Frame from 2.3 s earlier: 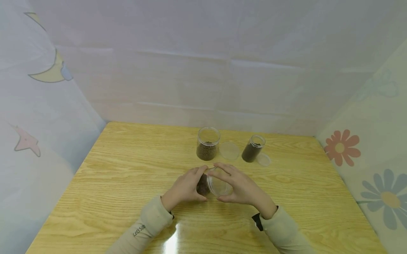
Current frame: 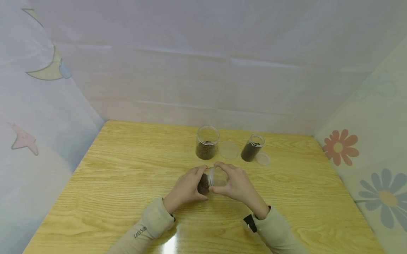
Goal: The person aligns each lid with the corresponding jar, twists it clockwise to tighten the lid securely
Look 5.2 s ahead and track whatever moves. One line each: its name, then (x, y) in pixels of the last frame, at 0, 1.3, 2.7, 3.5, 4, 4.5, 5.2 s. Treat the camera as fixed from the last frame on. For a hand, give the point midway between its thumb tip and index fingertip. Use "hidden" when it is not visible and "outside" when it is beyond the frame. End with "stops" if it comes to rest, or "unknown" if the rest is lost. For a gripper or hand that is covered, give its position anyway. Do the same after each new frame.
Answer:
clear wide jar of coffee beans: (206, 183) (206, 181) (206, 182) (206, 182) (206, 181) (202, 179) (198, 174)
large translucent round lid: (219, 179) (216, 178) (217, 177) (217, 177) (216, 176) (212, 173) (203, 166)
left hand: (212, 184) (211, 183) (212, 183) (212, 183) (212, 181) (207, 181) (202, 174)
right hand: (215, 177) (213, 184) (214, 178) (215, 175) (213, 173) (218, 170) (231, 171)

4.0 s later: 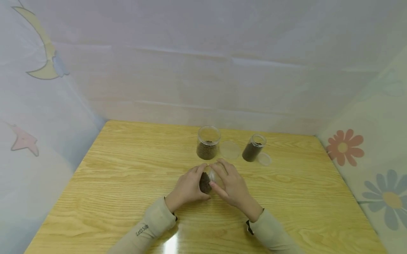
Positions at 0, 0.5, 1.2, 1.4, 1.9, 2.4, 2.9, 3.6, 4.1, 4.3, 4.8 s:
clear wide jar of coffee beans: (207, 182) (203, 180) (199, 174) (197, 171) (188, 164) (179, 156) (173, 147) (166, 139) stops
large translucent round lid: (217, 176) (213, 173) (204, 166) (200, 163) (190, 156) (179, 146) (171, 139) (165, 132) stops
left hand: (213, 182) (208, 182) (203, 175) (200, 172) (192, 164) (184, 155) (176, 148) (170, 139) stops
right hand: (214, 174) (219, 171) (233, 172) (233, 172) (234, 174) (235, 174) (235, 175) (237, 176) stops

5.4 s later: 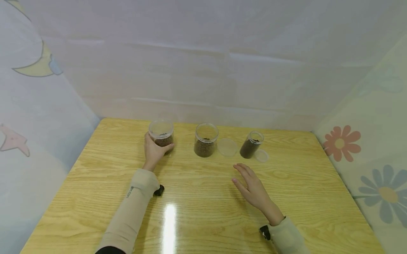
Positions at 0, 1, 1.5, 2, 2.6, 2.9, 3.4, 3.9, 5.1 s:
left hand: (166, 137) (160, 142) (163, 148) (177, 154) (187, 154) (190, 152) (196, 150) (199, 148) (209, 134)

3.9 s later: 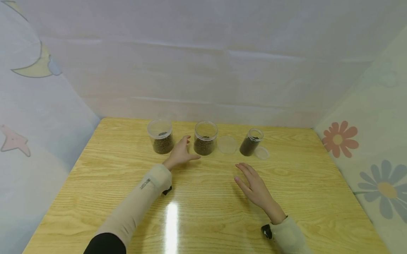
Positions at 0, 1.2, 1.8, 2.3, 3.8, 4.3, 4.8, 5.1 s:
left hand: (199, 146) (209, 132) stops
right hand: (240, 173) (241, 173) (241, 171) (235, 161) (222, 143) stops

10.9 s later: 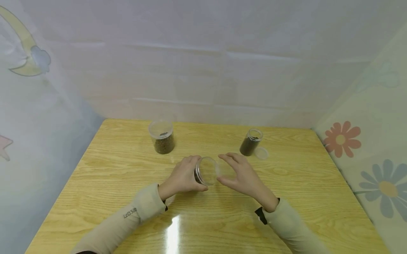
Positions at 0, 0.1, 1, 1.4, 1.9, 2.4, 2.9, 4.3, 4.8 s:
large translucent round lid: (225, 169) (223, 168) (212, 171) stops
right hand: (222, 167) (220, 168) (209, 169) (208, 170) (207, 169) (207, 169) (208, 167) (210, 165) (211, 166)

